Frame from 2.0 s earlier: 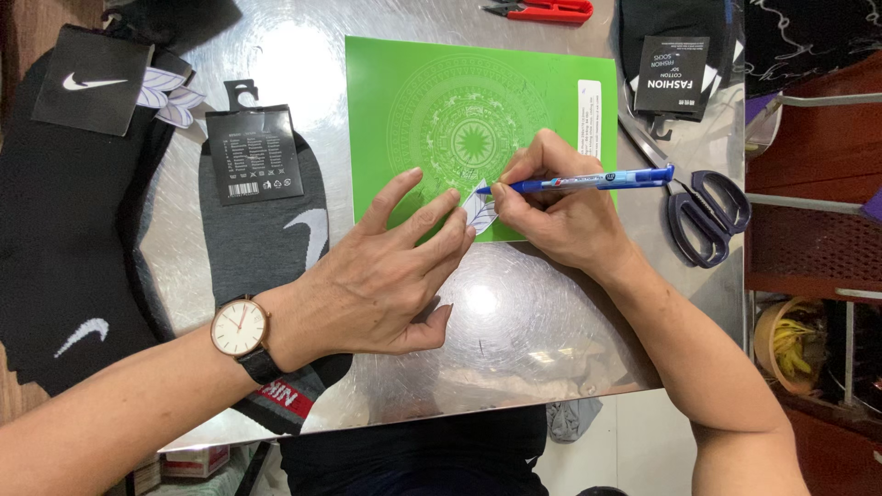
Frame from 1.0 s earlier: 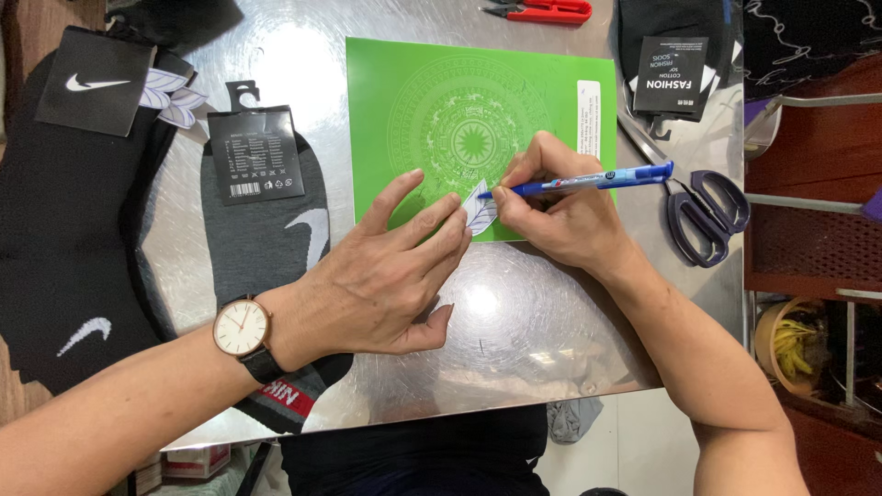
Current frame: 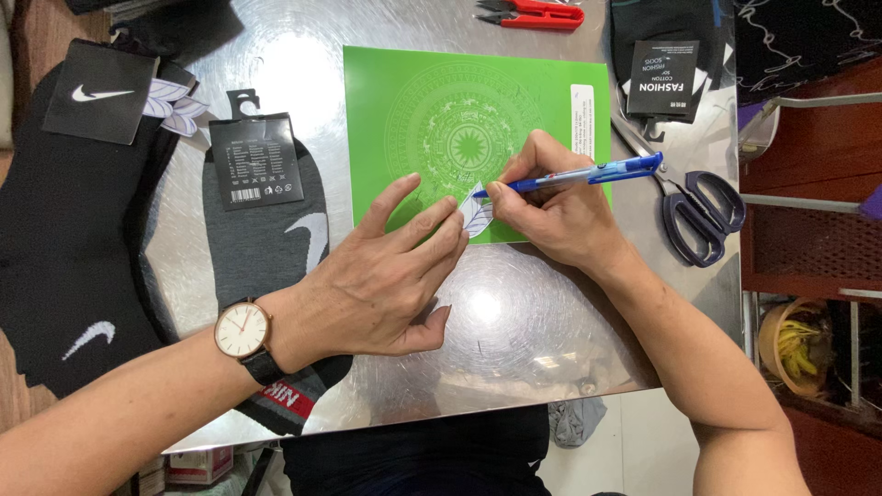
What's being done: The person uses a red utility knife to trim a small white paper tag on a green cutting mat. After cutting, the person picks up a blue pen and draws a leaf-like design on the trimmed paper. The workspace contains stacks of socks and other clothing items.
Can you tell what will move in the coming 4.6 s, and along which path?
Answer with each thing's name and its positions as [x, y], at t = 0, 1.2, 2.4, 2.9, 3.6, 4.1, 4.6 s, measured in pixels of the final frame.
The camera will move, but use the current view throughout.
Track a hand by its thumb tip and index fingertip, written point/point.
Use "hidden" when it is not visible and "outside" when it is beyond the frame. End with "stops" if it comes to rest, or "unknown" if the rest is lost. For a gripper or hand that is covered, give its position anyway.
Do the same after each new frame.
blue ballpoint pen: [568, 178] [570, 179] [682, 80] [694, 80] [571, 172] [574, 169] [586, 172]
right hand: [491, 190]/[510, 187] [489, 188]/[510, 185] [606, 88]/[622, 88] [612, 72]/[629, 76] [497, 196]/[513, 191] [495, 184]/[513, 180] [500, 184]/[521, 181]

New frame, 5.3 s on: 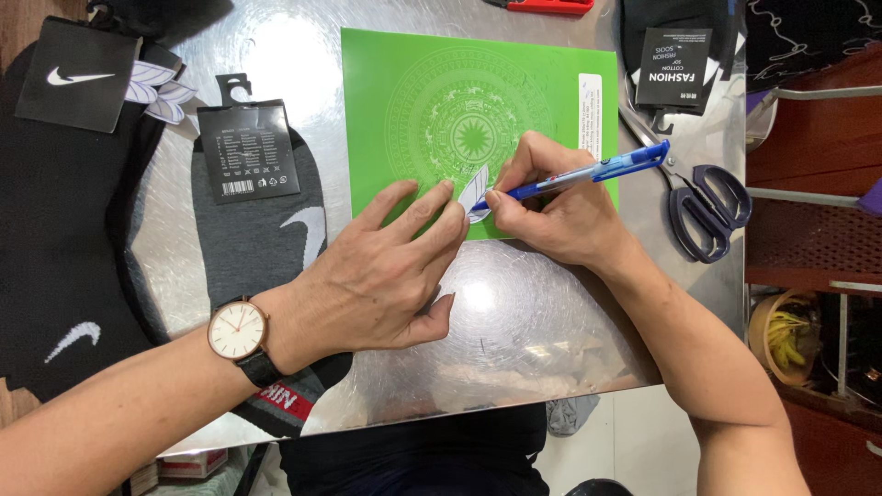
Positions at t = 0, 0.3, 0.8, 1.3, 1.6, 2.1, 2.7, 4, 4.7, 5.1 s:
blue ballpoint pen: [572, 178] [576, 176] [573, 182] [571, 180] [571, 179] [570, 172] [572, 171] [568, 160] [569, 180] [562, 179]
right hand: [490, 199]/[509, 194] [493, 192]/[514, 187] [490, 197]/[512, 188] [490, 186]/[509, 176] [490, 189]/[509, 181] [490, 186]/[511, 180] [491, 183]/[514, 180] [487, 178]/[511, 180] [487, 197]/[508, 198] [481, 196]/[504, 195]

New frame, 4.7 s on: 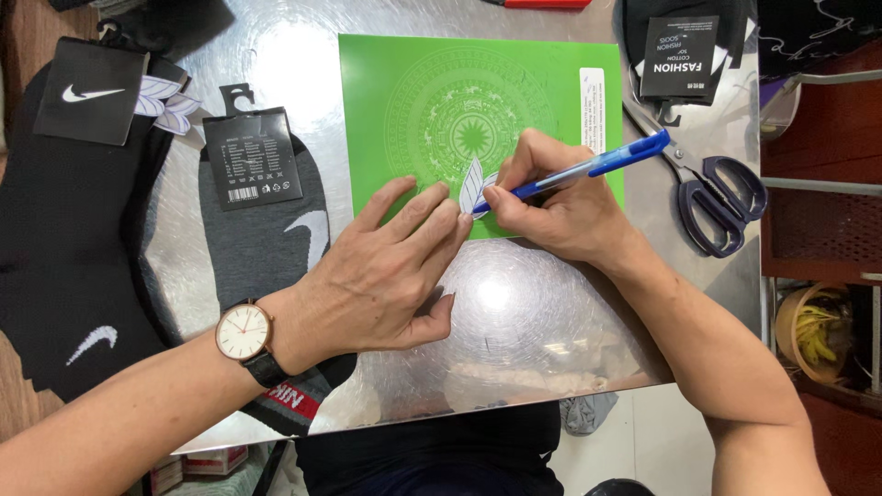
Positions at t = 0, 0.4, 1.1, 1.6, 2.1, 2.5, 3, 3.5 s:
blue ballpoint pen: [572, 174] [565, 172] [565, 176] [592, 165] [577, 196] [572, 199] [571, 197] [567, 190]
white paper leaf cutout: [474, 192] [472, 192] [471, 192] [477, 193] [462, 199] stops
right hand: [489, 194]/[511, 194] [483, 192]/[507, 191] [485, 191]/[507, 190] [502, 180]/[529, 184] [496, 213]/[516, 205] [491, 213]/[513, 203] [491, 212]/[512, 203] [487, 201]/[506, 193]

